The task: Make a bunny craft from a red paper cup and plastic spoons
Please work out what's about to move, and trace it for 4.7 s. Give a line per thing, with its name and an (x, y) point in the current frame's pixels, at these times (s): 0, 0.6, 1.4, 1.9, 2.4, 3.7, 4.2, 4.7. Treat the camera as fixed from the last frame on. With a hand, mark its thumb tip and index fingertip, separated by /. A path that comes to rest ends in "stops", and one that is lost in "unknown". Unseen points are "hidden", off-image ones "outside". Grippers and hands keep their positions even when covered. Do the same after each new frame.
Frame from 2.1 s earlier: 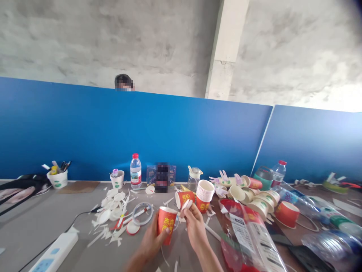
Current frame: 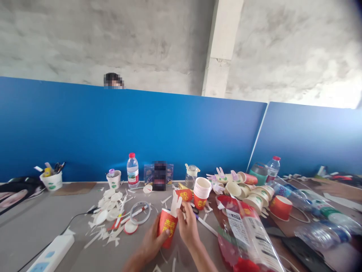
red paper cup with yellow print: (167, 227) (166, 227) (167, 227) (163, 221) (162, 220) (161, 227) stops
red and white bunny-ear cutout: (176, 204) (173, 202) (177, 204) (164, 196) (162, 194) (150, 211) (151, 209) (152, 207)
left hand: (167, 227)/(163, 213) (167, 226)/(163, 212) (170, 227)/(166, 212) (164, 218)/(163, 210) (163, 217)/(162, 207) (158, 216)/(159, 208) unknown
right hand: (178, 208)/(176, 206) (173, 210)/(173, 220) (172, 210)/(170, 209) (180, 206)/(177, 202) (173, 211)/(172, 202) (160, 226)/(168, 205) (161, 226)/(168, 206) (161, 222)/(169, 204)

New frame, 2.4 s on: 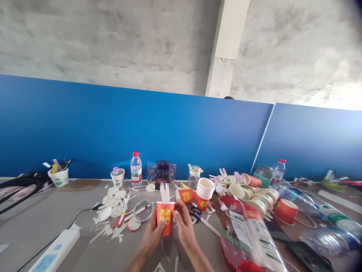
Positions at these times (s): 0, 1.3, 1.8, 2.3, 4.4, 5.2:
red paper cup with yellow print: (165, 218) (163, 225) (162, 225) (164, 224) (150, 206) (157, 208)
red and white bunny-ear cutout: (165, 193) (154, 209) (155, 207) (156, 206) (150, 188) (150, 191)
right hand: (176, 211)/(175, 201) (163, 224)/(171, 204) (163, 225)/(171, 205) (164, 220)/(171, 204) (186, 209)/(181, 211) (186, 216)/(181, 207)

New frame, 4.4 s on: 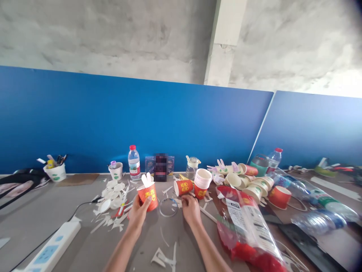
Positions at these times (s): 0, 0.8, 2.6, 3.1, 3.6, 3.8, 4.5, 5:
red paper cup with yellow print: (148, 197) (155, 199) (158, 193) (152, 191) (155, 193) (156, 192) (161, 198) (153, 194)
red and white bunny-ear cutout: (148, 181) (148, 183) (139, 188) (137, 189) (135, 189) (136, 189) (146, 186) (142, 189)
thin roll of tape: (169, 208) (170, 208) (158, 215) (154, 207) (156, 213) (157, 213) (159, 217) (154, 209)
left hand: (151, 195)/(148, 193) (155, 198)/(147, 188) (153, 197)/(150, 207) (148, 193)/(145, 201) (151, 195)/(147, 203) (150, 194)/(147, 202) (156, 196)/(151, 207) (152, 195)/(149, 206)
right hand: (184, 199)/(179, 200) (184, 205)/(179, 196) (166, 221)/(163, 220) (162, 212)/(160, 215) (165, 216)/(161, 217) (165, 219)/(161, 216) (170, 204)/(169, 209) (189, 192)/(184, 192)

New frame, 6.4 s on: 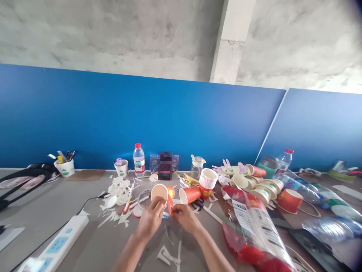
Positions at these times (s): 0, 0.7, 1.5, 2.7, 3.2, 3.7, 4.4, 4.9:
red paper cup with yellow print: (162, 195) (169, 196) (175, 202) (173, 200) stops
red and white bunny-ear cutout: (170, 204) (159, 191) (158, 192) (162, 201) (164, 202) (166, 204) (161, 198) (156, 196)
thin roll of tape: (166, 214) (171, 217) (169, 221) stops
red paper cup with yellow print: (190, 195) (184, 189) (181, 185) stops
left hand: (162, 204)/(167, 208) (163, 199)/(164, 205) (169, 203)/(174, 205) (169, 206)/(170, 201) unknown
right hand: (173, 215)/(171, 218) (180, 202)/(181, 206) (178, 203)/(185, 182) (175, 202)/(170, 206) (177, 203)/(171, 193) (179, 204)/(181, 184) (174, 200)/(179, 195) (178, 201)/(178, 192)

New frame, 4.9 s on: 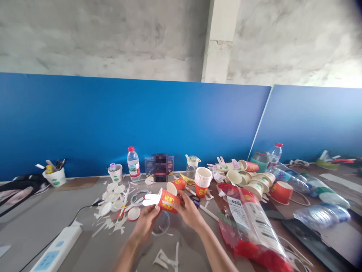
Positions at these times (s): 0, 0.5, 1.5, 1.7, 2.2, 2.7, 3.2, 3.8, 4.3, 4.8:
red paper cup with yellow print: (169, 201) (164, 197) (165, 199) (165, 198) (163, 198) (163, 199) (162, 199) (162, 197) (163, 199) (165, 197)
red and white bunny-ear cutout: (151, 199) (158, 211) (166, 221) (165, 221) (166, 221) (169, 223) (169, 223) (165, 219) (166, 221) (154, 211)
right hand: (174, 202)/(175, 193) (178, 199)/(175, 198) (171, 208)/(167, 212) (171, 208)/(168, 213) (171, 209)/(168, 211) (170, 207)/(167, 212) (169, 207)/(167, 212) (170, 208)/(167, 211) (170, 209)/(171, 212) (170, 207)/(171, 212)

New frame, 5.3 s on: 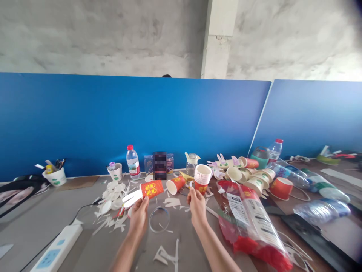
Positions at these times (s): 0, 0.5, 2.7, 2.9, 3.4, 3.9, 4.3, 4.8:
red paper cup with yellow print: (152, 189) (152, 189) (167, 199) stops
red and white bunny-ear cutout: (132, 198) (133, 199) (154, 203) stops
second white bunny-ear cutout: (173, 202) (173, 202) (175, 196) stops
left hand: (149, 195)/(150, 197) (149, 196)/(149, 195) (166, 205)/(167, 200) (166, 205)/(169, 199) (167, 206)/(170, 200) stops
right hand: (191, 187)/(190, 196) (185, 198)/(181, 200) (173, 197)/(170, 196) (173, 198)/(169, 195) (174, 198)/(170, 196) (174, 198)/(172, 198) (169, 203)/(171, 193) (169, 201)/(171, 191)

